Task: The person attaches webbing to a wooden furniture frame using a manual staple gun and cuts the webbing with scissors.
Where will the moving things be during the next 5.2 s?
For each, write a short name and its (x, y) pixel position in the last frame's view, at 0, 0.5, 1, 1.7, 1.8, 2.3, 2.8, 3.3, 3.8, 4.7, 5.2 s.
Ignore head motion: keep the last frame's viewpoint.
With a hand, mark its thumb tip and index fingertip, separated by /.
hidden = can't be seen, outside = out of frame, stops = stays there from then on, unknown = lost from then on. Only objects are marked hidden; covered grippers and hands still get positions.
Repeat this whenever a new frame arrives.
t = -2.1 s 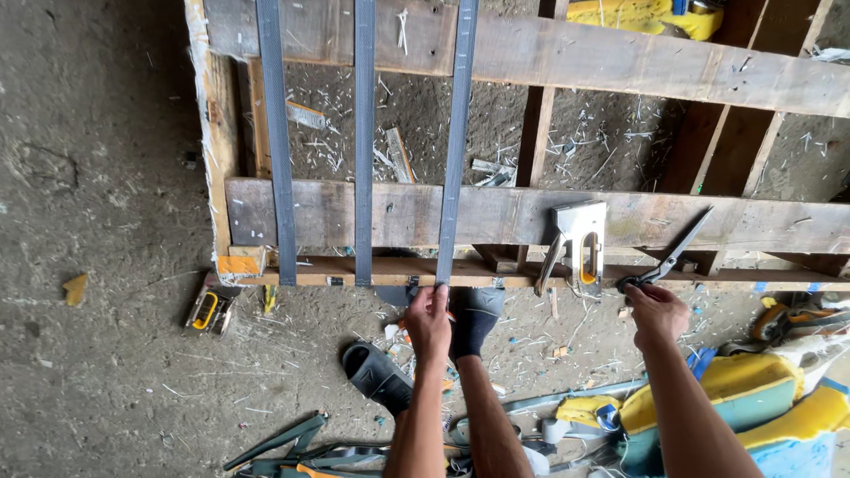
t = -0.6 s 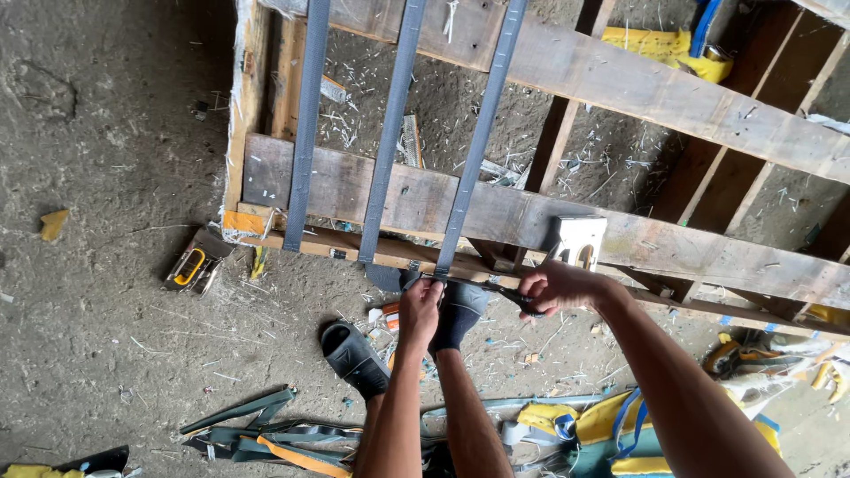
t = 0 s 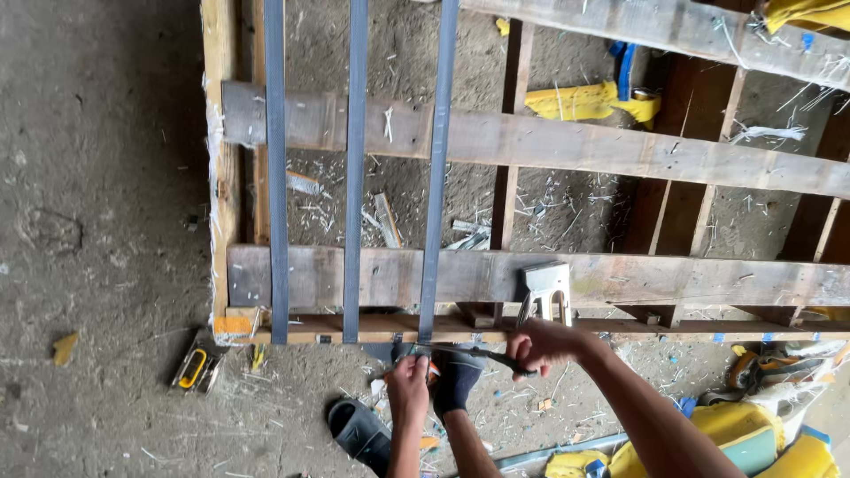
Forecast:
black-handled scissors: (481, 353) (606, 270) (605, 265) (614, 252) (615, 252) (611, 251) (609, 247) (606, 242) (616, 234) (621, 226) (636, 233)
long grey webbing strap from roll: (421, 352) (448, 294) (478, 230) (476, 237) (475, 233) (478, 233) (487, 231) hidden hidden hidden hidden
left hand: (424, 354)/(428, 360) (483, 269)/(482, 260) (478, 233)/(473, 228) (480, 234)/(473, 234) (480, 232)/(470, 233) (476, 236)/(472, 235) (487, 233)/(482, 230) (495, 224)/(489, 220) (492, 214)/(485, 211) (483, 214)/(476, 207) (484, 206)/(478, 199)
right hand: (520, 365)/(503, 352) (595, 306)/(607, 299) (601, 280)/(621, 271) (616, 270)/(640, 260) (617, 265)/(640, 254) (604, 270)/(629, 260) (601, 268)/(624, 258) (602, 263)/(623, 255) (606, 262)/(626, 253) (614, 257)/(630, 247) (554, 287)/(557, 275)

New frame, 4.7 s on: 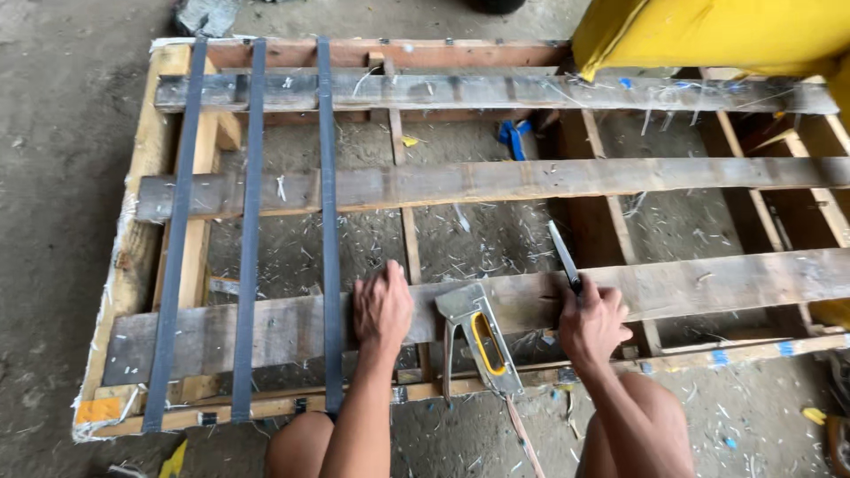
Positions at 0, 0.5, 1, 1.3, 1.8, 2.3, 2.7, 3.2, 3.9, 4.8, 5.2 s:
black-handled scissors: (568, 266) (590, 269) (590, 269) (590, 269) hidden hidden hidden hidden hidden hidden hidden
silver and yellow staple gun: (475, 337) (475, 337) (469, 289) (487, 276) (485, 174) (489, 186) (488, 182) (485, 181) (418, 60) (407, 71) (406, 53)
long grey webbing strap from roll: hidden hidden hidden (390, 302) (391, 189) (397, 199) (387, 41) (386, 36) (385, 41) (394, 172) (397, 149)
left hand: (400, 274)/(396, 273) (395, 264)/(393, 262) (414, 241)/(414, 237) (409, 138)/(417, 135) (396, 46)/(399, 47) (388, 44)/(382, 41) (384, 43)/(375, 40) (380, 36)/(371, 33) (384, 42)/(373, 37) (381, 45)/(376, 51) (390, 58)/(382, 76)
right hand: (568, 292)/(582, 279) (492, 328)/(497, 318) (432, 331)/(476, 304) (491, 271)/(472, 264) (477, 164)/(490, 165) (484, 180)/(491, 186) (478, 181)/(485, 192) (477, 179)/(485, 193) (399, 40)/(417, 67) (392, 44)/(407, 68) (388, 25)/(402, 51)

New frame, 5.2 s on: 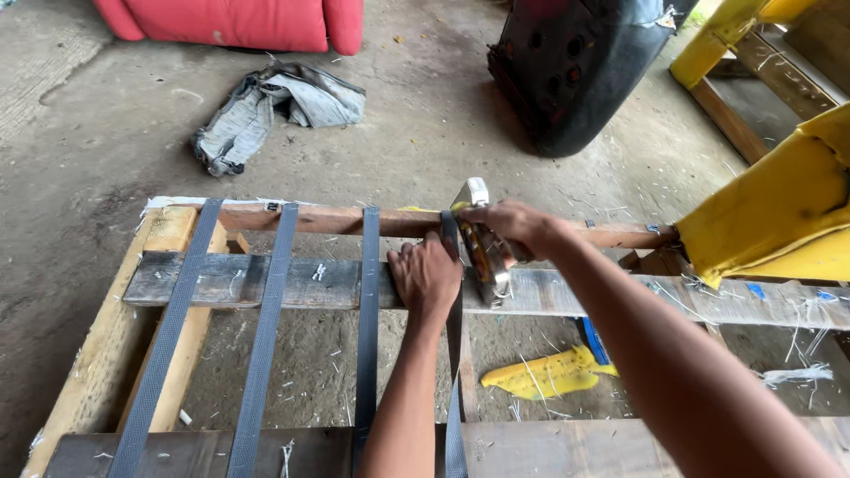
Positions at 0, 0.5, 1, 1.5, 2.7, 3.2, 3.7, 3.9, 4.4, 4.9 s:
silver and yellow staple gun: (483, 244) (478, 238) (477, 246) (464, 238) (464, 241) (463, 246) (474, 253) (476, 252) (469, 257) (469, 251)
long grey webbing strap from roll: (454, 365) (455, 362) (456, 368) (454, 374) (451, 376) (445, 386) (446, 372) stops
left hand: (455, 240)/(439, 258) (452, 243)/(441, 257) (452, 241)/(439, 250) (446, 239)/(441, 252) (454, 248)/(441, 257) (442, 251)/(443, 267) (447, 254)/(438, 257) (451, 254)/(436, 255) (441, 251)/(435, 260) (442, 256)/(436, 255)
right hand: (462, 207)/(473, 235) (453, 202)/(467, 230) (457, 214)/(468, 244) (448, 220)/(467, 249) (449, 216)/(464, 245) (445, 218)/(465, 245) (451, 221)/(463, 246) (458, 228)/(473, 250) (450, 231)/(468, 250) (449, 225)/(457, 240)

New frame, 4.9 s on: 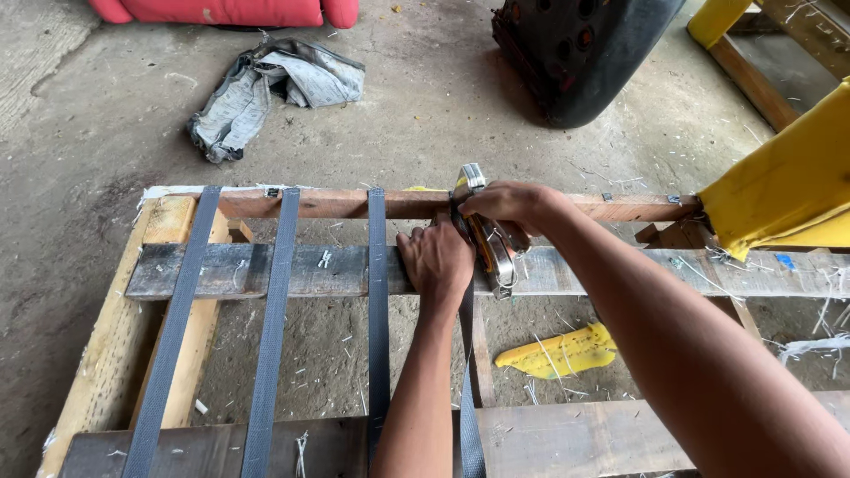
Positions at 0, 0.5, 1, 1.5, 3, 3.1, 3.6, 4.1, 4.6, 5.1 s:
silver and yellow staple gun: (485, 234) (486, 236) (493, 235) (491, 231) (530, 297) (528, 296) (530, 293) (537, 302) (507, 275) (507, 302)
long grey webbing strap from roll: (467, 356) (467, 358) (468, 360) (470, 365) (476, 311) (476, 311) (474, 310) (476, 312) (486, 424) (489, 435)
left hand: (458, 241)/(451, 240) (458, 228)/(452, 243) (462, 234)/(454, 243) (468, 235)/(458, 248) (481, 314)/(482, 333) (482, 313)/(485, 331) (477, 311)/(480, 336) (477, 315)/(483, 338) (478, 311)/(485, 328) (478, 314)/(481, 330)
right hand: (464, 208)/(472, 223) (466, 212)/(482, 228) (469, 205)/(480, 228) (470, 207)/(483, 229) (512, 273)/(521, 282) (514, 270)/(524, 284) (513, 264)/(526, 282) (512, 277)/(522, 293) (484, 265)/(512, 303) (478, 286)/(513, 318)

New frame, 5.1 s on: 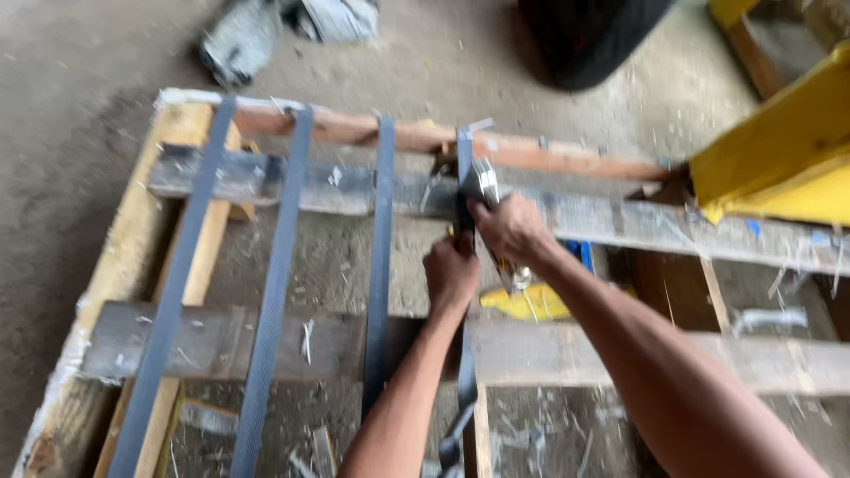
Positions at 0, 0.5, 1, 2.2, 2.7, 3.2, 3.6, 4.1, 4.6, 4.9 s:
silver and yellow staple gun: (494, 223) (496, 241) (492, 263) (540, 344) (539, 332) (547, 325) (554, 337) (552, 341) stops
long grey webbing strap from roll: (466, 332) (466, 344) (468, 356) (469, 308) (477, 353) (505, 437) (497, 434) (502, 417) (485, 457) (492, 456)
left hand: (468, 232)/(469, 248) (465, 240)/(466, 250) (462, 243)/(467, 261) (477, 333)/(478, 347) (479, 380)/(465, 390) outside outside (506, 469)/(496, 473) outside outside
right hand: (471, 206)/(498, 238) (469, 218)/(499, 245) (475, 236)/(489, 265) (526, 318)/(546, 342) (530, 300)/(542, 319) (543, 297)/(552, 314) (548, 314)/(560, 321) (544, 316)/(550, 329) (547, 323)/(552, 338) (547, 321)/(552, 337)

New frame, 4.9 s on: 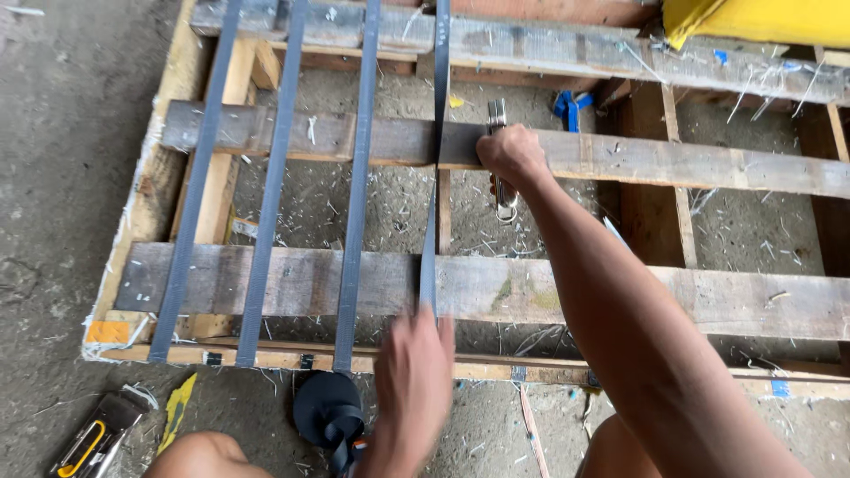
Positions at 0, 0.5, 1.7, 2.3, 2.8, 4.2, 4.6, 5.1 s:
silver and yellow staple gun: (502, 163) (499, 155) (496, 293) (462, 455) (453, 442) (447, 432) (457, 447) (452, 433)
long grey webbing strap from roll: (433, 219) (426, 187) (447, 204) stops
left hand: (443, 326)/(427, 329) (426, 224)/(418, 215) (443, 383)/(452, 399) (433, 394)/(442, 400) (435, 385)/(448, 384) (441, 393)/(452, 386) (441, 383)/(450, 377) (439, 387)/(450, 379)
right hand: (497, 138)/(504, 157) (494, 138)/(499, 160) (484, 286)/(493, 304) (440, 449)/(455, 463) (436, 440)/(444, 450) (433, 438)/(438, 447) (438, 445)/(452, 453) (434, 430)/(445, 452)

